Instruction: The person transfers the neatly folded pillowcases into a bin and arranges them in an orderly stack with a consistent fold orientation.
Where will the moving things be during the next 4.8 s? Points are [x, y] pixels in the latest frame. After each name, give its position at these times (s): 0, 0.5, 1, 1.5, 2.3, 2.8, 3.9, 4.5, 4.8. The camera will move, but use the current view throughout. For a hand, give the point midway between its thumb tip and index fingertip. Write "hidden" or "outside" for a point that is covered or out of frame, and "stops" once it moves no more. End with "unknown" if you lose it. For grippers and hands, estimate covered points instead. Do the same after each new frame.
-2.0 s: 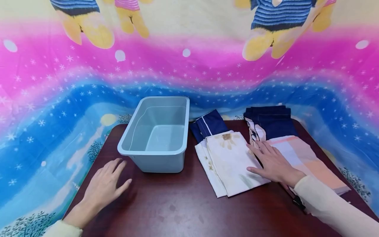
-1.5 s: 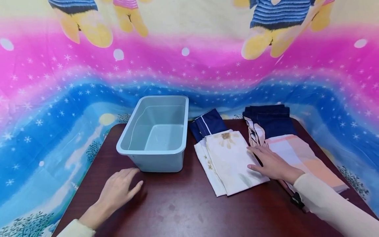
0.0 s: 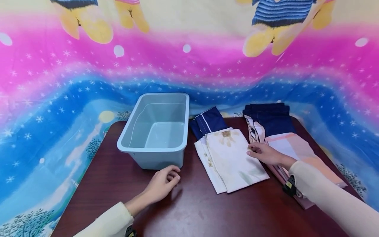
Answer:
left hand: [181, 175] [198, 172] [209, 167] [207, 161] [208, 160] [212, 157] [220, 158] [220, 163] [218, 159]

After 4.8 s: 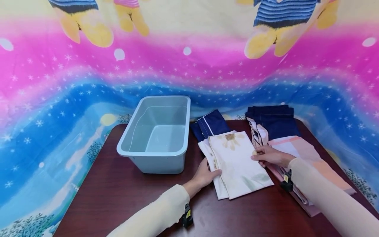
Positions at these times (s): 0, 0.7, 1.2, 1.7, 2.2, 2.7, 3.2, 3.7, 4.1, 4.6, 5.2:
white floral folded pillowcase: [236, 165] [235, 164] [234, 165] [233, 164] [235, 163] [238, 162] [238, 157] [235, 154] [228, 147] [221, 144] [208, 137]
left hand: [219, 163] [220, 162] [217, 161] [213, 160] [215, 161] [218, 157] [218, 151] [213, 145] [206, 138] [199, 131] [188, 124]
right hand: [255, 158] [255, 158] [254, 157] [255, 157] [258, 155] [262, 153] [263, 149] [261, 146] [252, 137] [247, 135] [236, 133]

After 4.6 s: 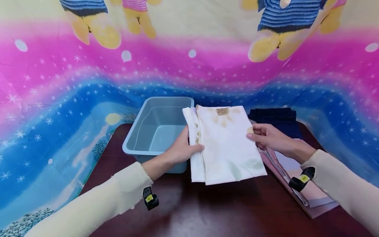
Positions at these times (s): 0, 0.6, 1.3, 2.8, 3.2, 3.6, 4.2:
white floral folded pillowcase: [224, 144] [212, 138] [197, 135] [177, 126] [172, 122] [167, 119] [161, 118]
left hand: [202, 132] [192, 125] [179, 123] [161, 115] [159, 112] [153, 110] [148, 109]
right hand: [249, 137] [239, 134] [226, 132] [205, 124] [200, 121] [195, 118] [188, 115]

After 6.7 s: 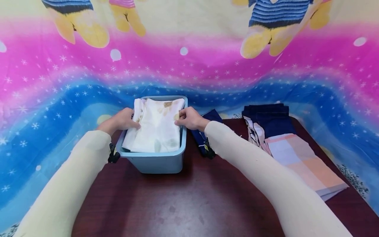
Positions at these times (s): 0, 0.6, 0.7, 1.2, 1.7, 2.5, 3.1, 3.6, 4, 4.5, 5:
white floral folded pillowcase: [155, 126] [156, 127] [156, 127] [156, 128] [155, 128] [163, 139] stops
left hand: [141, 123] [142, 125] [142, 125] [143, 126] [142, 127] [144, 128] [145, 124] [154, 121] [161, 123] [166, 124] [175, 124]
right hand: [179, 123] [177, 125] [177, 125] [178, 126] [177, 126] [175, 125] [174, 122] [183, 119] [189, 119] [199, 123] [208, 125]

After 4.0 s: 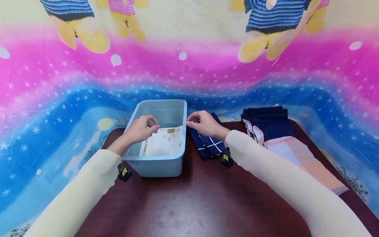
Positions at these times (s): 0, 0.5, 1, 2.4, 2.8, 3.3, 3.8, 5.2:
left hand: [160, 126] [166, 128] [174, 127] [210, 127] [220, 136] [220, 147] [215, 147] [206, 148]
right hand: [188, 123] [198, 127] [207, 128] [222, 124] [225, 126] [229, 129] [231, 134] [230, 136]

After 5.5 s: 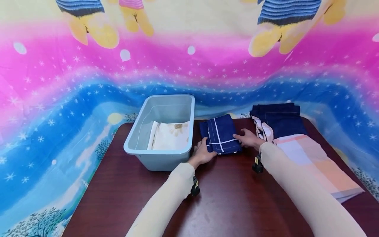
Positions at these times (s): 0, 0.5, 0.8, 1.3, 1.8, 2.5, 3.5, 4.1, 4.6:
navy folded pillowcase with white stripes: [221, 135] [223, 144] [224, 148] [226, 149] [226, 150] [228, 150] [230, 151] [233, 151] [235, 148]
right hand: [240, 132] [240, 147] [237, 148] [238, 148] [239, 147] [243, 147] [245, 149] [249, 144] [251, 142]

